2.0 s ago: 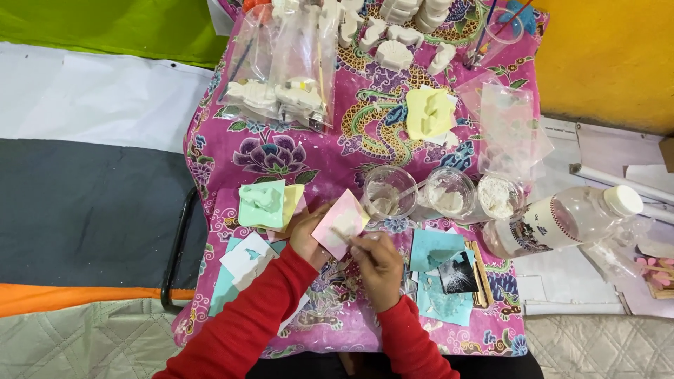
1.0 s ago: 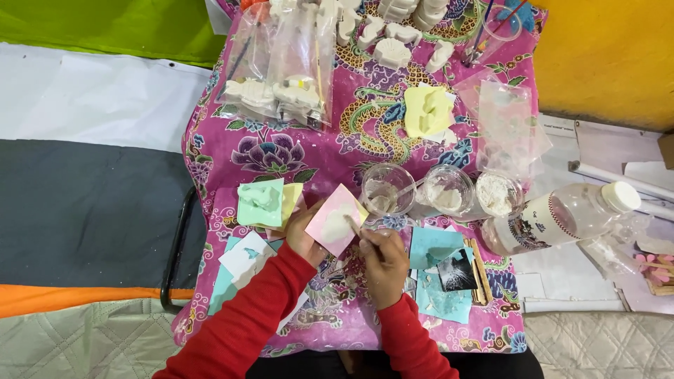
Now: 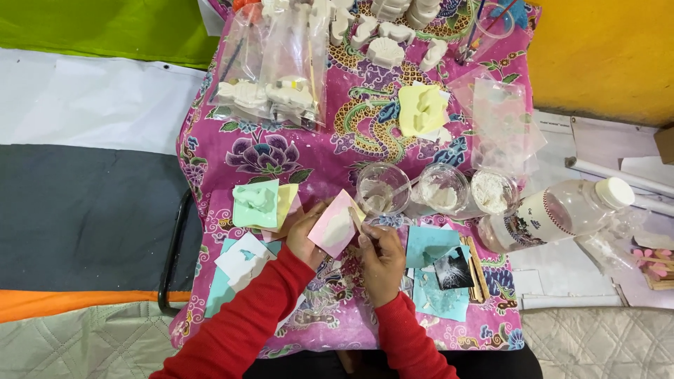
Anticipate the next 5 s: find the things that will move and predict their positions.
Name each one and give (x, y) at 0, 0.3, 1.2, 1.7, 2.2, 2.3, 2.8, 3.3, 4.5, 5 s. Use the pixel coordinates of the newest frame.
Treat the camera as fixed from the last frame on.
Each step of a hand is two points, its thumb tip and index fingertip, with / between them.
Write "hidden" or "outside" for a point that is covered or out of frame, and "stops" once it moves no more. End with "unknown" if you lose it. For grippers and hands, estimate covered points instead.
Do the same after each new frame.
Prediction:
pink silicone mold with plaster cast: (336, 224) (338, 226) (340, 226) (340, 227) (335, 222) (334, 221) (336, 222) (337, 222) (320, 212) (340, 270)
wooden craft stick: (358, 224) (360, 226) (358, 225) (355, 226) (336, 245) (345, 237) (340, 239) (340, 238) (358, 245) hidden
left hand: (322, 218)/(335, 202) (320, 219)/(333, 205) (324, 216)/(336, 202) (326, 216)/(338, 202) (318, 214)/(331, 200) (320, 216)/(333, 200) (321, 215)/(333, 198) (322, 217)/(333, 201) (292, 193)/(323, 193) (320, 270)/(340, 253)
right hand: (364, 237)/(365, 229) (363, 236)/(363, 230) (361, 235)/(362, 229) (359, 237)/(361, 230) (342, 250)/(341, 243) (347, 246)/(345, 239) (347, 245)/(344, 238) (347, 244)/(345, 237) (364, 258)/(360, 249) (383, 270)/(380, 246)

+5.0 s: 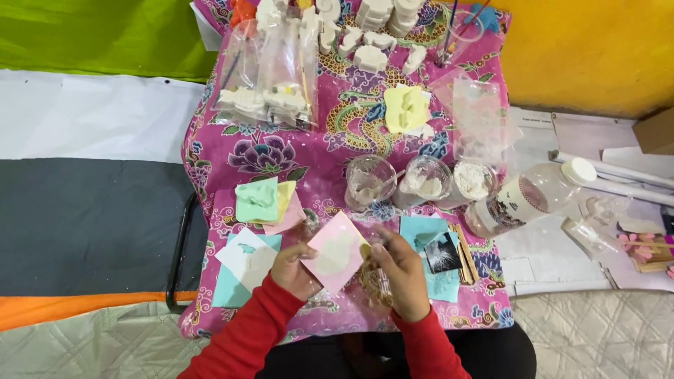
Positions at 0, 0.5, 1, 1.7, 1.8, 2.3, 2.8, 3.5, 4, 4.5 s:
pink silicone mold with plaster cast: (336, 253) (355, 261) (355, 261) (352, 265) (353, 265) (354, 244) (356, 222) (350, 222) (351, 226) (352, 228)
left hand: (317, 253)/(336, 239) (328, 263)/(332, 253) (328, 263)/(325, 269) (325, 267)/(322, 275) (325, 268)/(321, 276) (326, 257)/(325, 255) (329, 210)/(327, 217) (317, 213)/(321, 220) (321, 215)/(323, 221) (323, 217)/(333, 218)
right hand: (375, 248)/(372, 228) (383, 255)/(383, 255) (385, 257)/(383, 251) (381, 260)/(383, 252) (381, 260)/(382, 252) (365, 269)/(370, 254) (378, 223)/(376, 212) (376, 225)/(381, 231) (379, 230)/(385, 234) (376, 231)/(382, 234)

